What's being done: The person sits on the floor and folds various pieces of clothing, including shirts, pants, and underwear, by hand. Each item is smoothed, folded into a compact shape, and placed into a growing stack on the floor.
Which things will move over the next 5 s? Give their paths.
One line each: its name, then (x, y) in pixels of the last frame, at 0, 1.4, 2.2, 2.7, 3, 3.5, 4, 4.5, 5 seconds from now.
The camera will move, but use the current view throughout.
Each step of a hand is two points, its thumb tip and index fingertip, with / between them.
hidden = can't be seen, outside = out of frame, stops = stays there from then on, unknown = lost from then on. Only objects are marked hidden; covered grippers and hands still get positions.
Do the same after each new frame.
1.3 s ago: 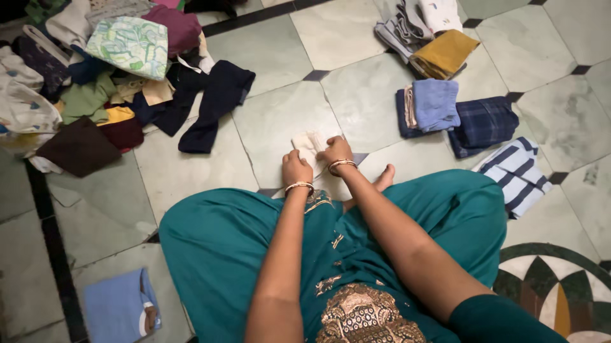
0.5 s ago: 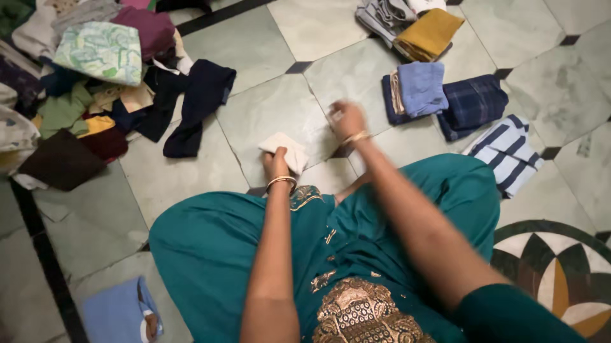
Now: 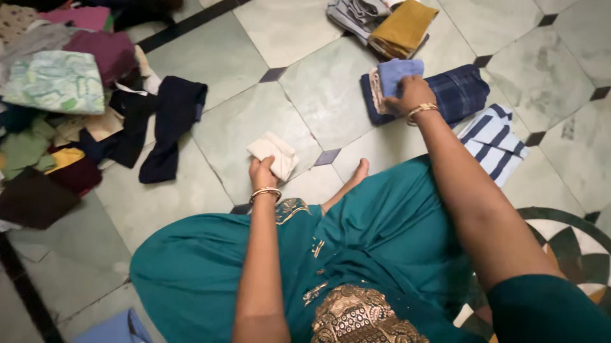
cream folded cloth: (274, 153) (280, 157) (274, 139) (272, 134) (274, 138) (273, 140) (275, 140) hidden hidden
pale pink folded garment: (377, 91) (412, 73) (284, 139) (292, 148) (292, 148) (292, 150) (295, 148) (311, 130) (385, 98)
small light blue folded garment: (399, 76) (422, 50) (300, 119) (323, 112) (399, 45) (382, 86) (372, 74) (341, 53) (341, 53)
dark blue folded garment: (369, 101) (369, 101) (369, 101) (369, 101) (369, 101) (369, 101) (362, 96) (331, 74) (331, 74)
left hand: (271, 157)/(269, 151) (279, 157)/(276, 149) (291, 150)/(292, 143) (280, 150)/(278, 147) (281, 151)/(281, 148) (279, 152)/(280, 149) (284, 153)/(283, 148) (299, 141)/(297, 136) (379, 110)/(366, 116)
right hand: (387, 100)/(401, 86) (416, 77)/(426, 75) (296, 158)/(299, 144) (342, 115)/(334, 104) (397, 72)/(393, 69) (389, 83)/(400, 76) (385, 74)/(388, 78) (365, 25)/(372, 16) (435, 2)/outside

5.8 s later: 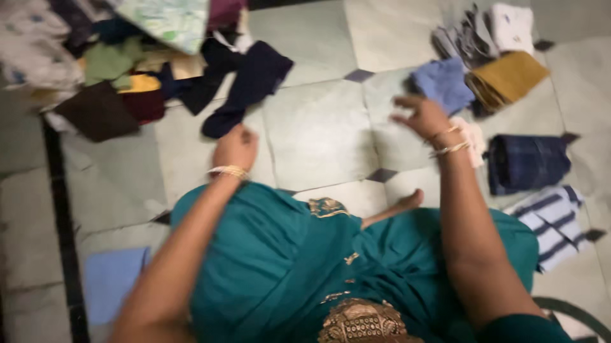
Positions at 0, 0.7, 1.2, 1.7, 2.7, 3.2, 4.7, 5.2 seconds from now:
navy 'I love MOM' baby pants: (250, 86) (250, 86) (250, 86) (250, 86) (248, 72) (322, 135) (391, 113) (439, 211)
left hand: (252, 134)/(247, 135) (48, 325)/(50, 334) (60, 338)/outside outside (227, 111)/(227, 105) (346, 84)/(347, 65) (328, 120)/(329, 120) (353, 221)/(375, 216)
right hand: (394, 120)/(397, 101) (368, 144)/(366, 122) (374, 135)/(370, 114) (368, 134)/(367, 113) (366, 137)/(369, 123) (374, 133)/(361, 118) (442, 128)/(431, 121) (584, 209)/(546, 212)

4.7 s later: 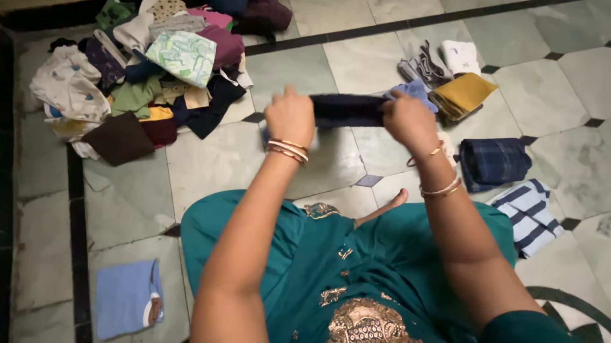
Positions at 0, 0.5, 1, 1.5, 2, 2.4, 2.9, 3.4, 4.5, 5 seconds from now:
navy 'I love MOM' baby pants: (347, 111) (373, 148) (360, 25) (318, 102) (313, 106) (300, 139) (294, 153) (294, 155) (299, 143) (302, 145)
left hand: (301, 111)/(302, 113) (310, 145)/(327, 146) (305, 23)/(313, 10) (289, 158)/(291, 155) (309, 154)/(302, 152) (268, 166)/(270, 140) (256, 157)/(256, 137) (243, 151)/(237, 147) (253, 145)/(239, 138) (258, 165)/(247, 163)
right hand: (383, 117)/(376, 115) (457, 132)/(434, 134) (460, 10)/(447, 4) (351, 174)/(337, 161) (339, 153)/(328, 139) (302, 194)/(293, 188) (353, 141)/(364, 123) (357, 141)/(365, 132) (353, 181)/(364, 178) (393, 162)/(395, 159)

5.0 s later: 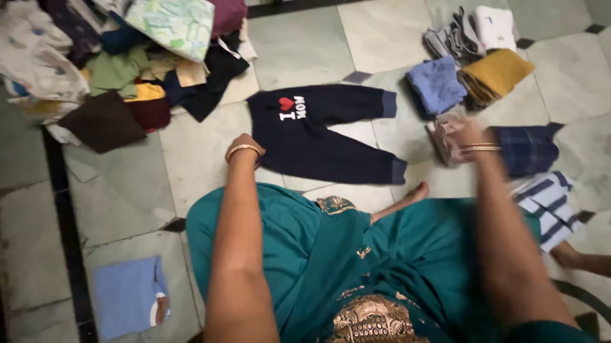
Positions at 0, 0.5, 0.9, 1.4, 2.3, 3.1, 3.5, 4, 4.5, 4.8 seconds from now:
navy 'I love MOM' baby pants: (316, 131) (315, 131) (318, 131) (318, 130) (319, 119) (329, 117) (327, 127) (316, 118) (310, 119) (298, 120)
left hand: (264, 152)/(250, 148) (258, 142)/(245, 143) (250, 139)/(237, 143) (260, 148)/(245, 150) (255, 134)/(242, 136) (264, 132)/(252, 117) (259, 135)/(248, 126) (244, 113)/(233, 115) (239, 121)/(229, 115) (228, 117)/(219, 115)
right hand: (419, 149)/(420, 144) (498, 228)/(499, 227) (545, 255)/(543, 255) outside (400, 154)/(395, 146) (409, 138)/(420, 124) (409, 123)/(408, 116) (389, 99)/(392, 100) (382, 105)/(388, 108) (364, 113)/(379, 117)

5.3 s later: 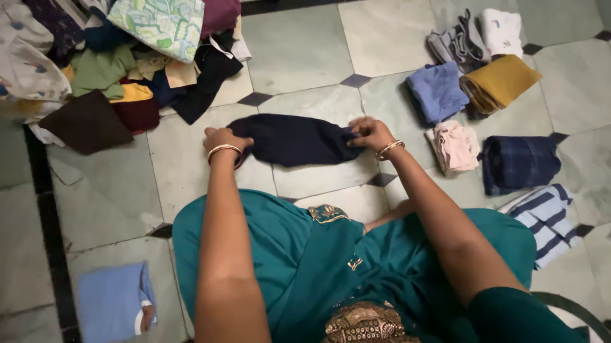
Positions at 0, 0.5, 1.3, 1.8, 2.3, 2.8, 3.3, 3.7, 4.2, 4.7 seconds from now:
navy 'I love MOM' baby pants: (294, 139) (342, 116) (352, 127) (346, 136) (337, 134) (339, 136) (331, 136) (333, 144) (348, 138) (345, 137)
left hand: (252, 140)/(230, 135) (258, 138)/(250, 127) (257, 122)/(249, 111) (256, 115)/(245, 120) (227, 112)/(223, 117) (224, 113)/(223, 115) (211, 109)/(212, 112) (215, 113)/(212, 114) (235, 110)/(228, 111) (255, 113)/(246, 123)
right hand: (354, 145)/(354, 131) (439, 123)/(441, 113) (458, 116)/(467, 110) (443, 121)/(435, 114) (442, 120)/(458, 107) (452, 133)/(465, 123) (446, 145)/(450, 135) (444, 152)/(445, 144) (459, 128)/(468, 122) (444, 123)/(440, 120)

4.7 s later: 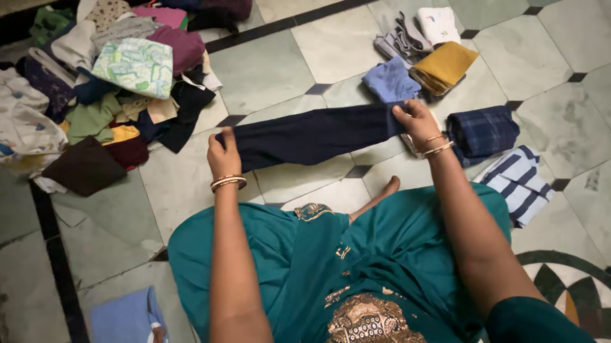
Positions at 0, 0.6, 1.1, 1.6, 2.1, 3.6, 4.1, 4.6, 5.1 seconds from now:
navy 'I love MOM' baby pants: (311, 135) (312, 132) (313, 138) (318, 149) (295, 155) (310, 151) (293, 156) (301, 153) (292, 156)
left hand: (228, 126)/(224, 138) (221, 123)/(208, 137) (213, 130)/(201, 146) (256, 147)/(242, 151) (257, 150)/(243, 150) (271, 156)/(253, 148) (277, 161)/(264, 156) (273, 145)/(263, 147) (283, 169)/(271, 161)
right hand: (395, 109)/(392, 107) (408, 97)/(412, 93) (412, 100)/(414, 99) (387, 123)/(395, 118) (334, 144)/(339, 132) (356, 139)/(361, 128) (307, 149)/(305, 131) (329, 131)/(326, 122) (297, 166)/(297, 141)

